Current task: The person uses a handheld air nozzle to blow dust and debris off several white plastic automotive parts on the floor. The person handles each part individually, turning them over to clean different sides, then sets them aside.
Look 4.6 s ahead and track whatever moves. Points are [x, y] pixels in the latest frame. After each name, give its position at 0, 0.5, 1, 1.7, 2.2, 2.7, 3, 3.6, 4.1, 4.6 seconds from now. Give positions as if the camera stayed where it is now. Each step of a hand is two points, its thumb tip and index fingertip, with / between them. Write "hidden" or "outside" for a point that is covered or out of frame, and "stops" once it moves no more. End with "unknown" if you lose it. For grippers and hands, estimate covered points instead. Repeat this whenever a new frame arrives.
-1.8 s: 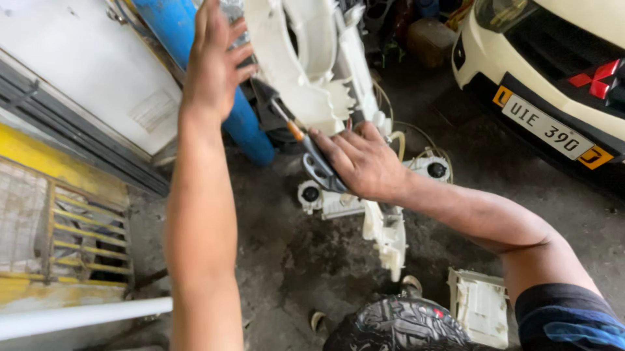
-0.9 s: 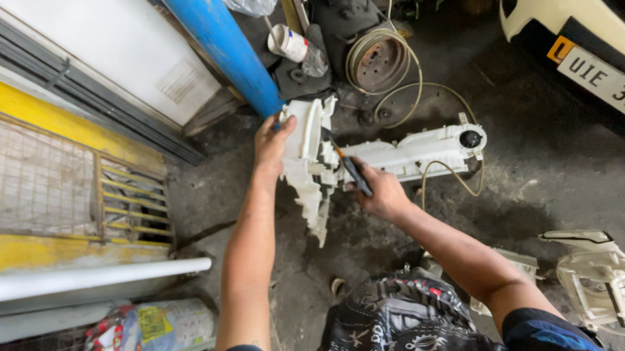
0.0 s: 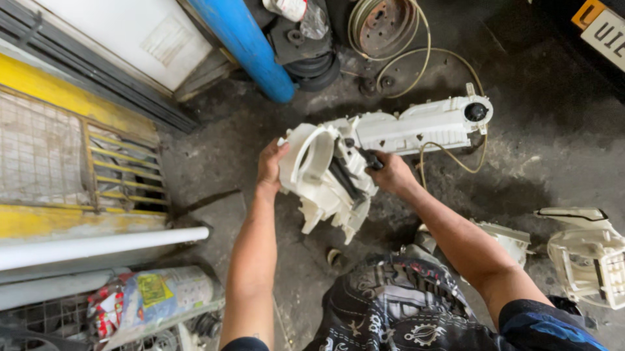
long white plastic blower housing with round openings: [329, 177] [322, 171] [317, 166] [318, 165] [312, 149] [302, 132] [304, 133] [310, 137] [321, 158] [319, 172]
black air blow gun with hose: [368, 158] [372, 173] [359, 189] [356, 200] [363, 204] [372, 187] [357, 148] [352, 158] [355, 161] [362, 175]
left hand: [287, 146]/[291, 136] [275, 134]/[278, 129] [275, 131]/[277, 126] [276, 130]/[278, 125] [263, 115]/[268, 113] [244, 92]/[254, 98] [247, 95]/[254, 100] [279, 106]/[269, 103] [306, 132]/[279, 121] [302, 141]/[281, 129]
right hand: [366, 169]/[369, 155] [369, 183]/[374, 178] [353, 202]/[354, 195] [351, 212]/[356, 208] [358, 211]/[362, 210] [367, 190]/[367, 194] [350, 157]/[354, 159] [340, 167]/[339, 154] [351, 176]/[359, 163] [364, 190]/[368, 177]

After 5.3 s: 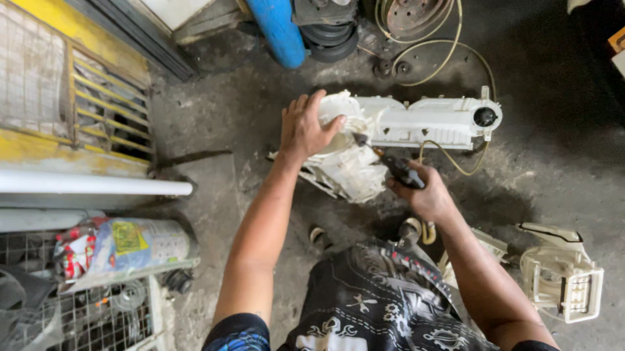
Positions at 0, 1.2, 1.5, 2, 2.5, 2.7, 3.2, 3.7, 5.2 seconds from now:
long white plastic blower housing with round openings: [342, 154] [348, 137] [335, 140] [329, 137] [320, 133] [318, 128] [319, 107] [309, 104] [306, 103]
black air blow gun with hose: [399, 170] [392, 156] [395, 154] [377, 167] [376, 168] [375, 167] [372, 169] [359, 161] [326, 172]
left hand: [340, 118]/[322, 93] [322, 88]/[313, 71] [294, 97]/[295, 87] [275, 87]/[274, 82] [262, 79]/[263, 75] [257, 70]/[258, 67] [262, 42]/[258, 39] [253, 37]/[248, 36] [247, 34]/[243, 33]
right hand: [388, 185]/[391, 172] [385, 160]/[388, 164] [384, 159]/[390, 164] [369, 173]/[375, 179] [365, 172]/[368, 179] [363, 171]/[365, 174] [365, 171]/[368, 175] [353, 166]/[356, 172] [318, 174]/[323, 177]

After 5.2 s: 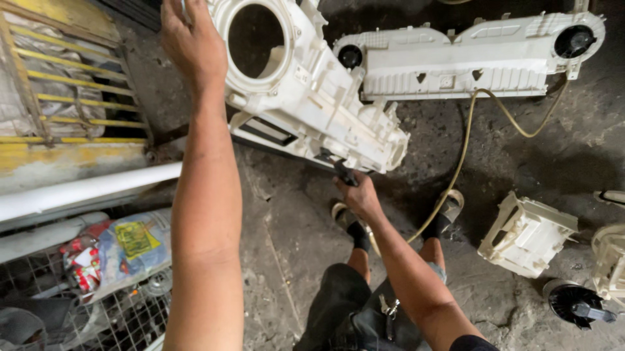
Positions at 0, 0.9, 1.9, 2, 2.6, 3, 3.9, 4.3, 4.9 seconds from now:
long white plastic blower housing with round openings: [308, 95] [304, 96] [282, 97] [281, 101] [286, 138] [282, 150] [261, 243] [270, 267] [281, 263]
black air blow gun with hose: [345, 174] [342, 187] [403, 168] [415, 175] [429, 189] [386, 198] [309, 291] [375, 227] [411, 183]
left hand: outside [180, 9]/[185, 1] [146, 27]/[151, 11] [139, 43]/[154, 34] [167, 91]/[171, 84] [182, 112]/[171, 120] [208, 247]/[168, 279] [216, 319]/[196, 345] [229, 328]/outside
right hand: [334, 179]/[341, 179] [329, 191]/[333, 187] [394, 173]/[394, 183] [405, 176]/[407, 184] [414, 187]/[414, 191] [383, 207]/[384, 204] [305, 303]/[309, 289] [370, 235]/[375, 235] [407, 187]/[410, 196]

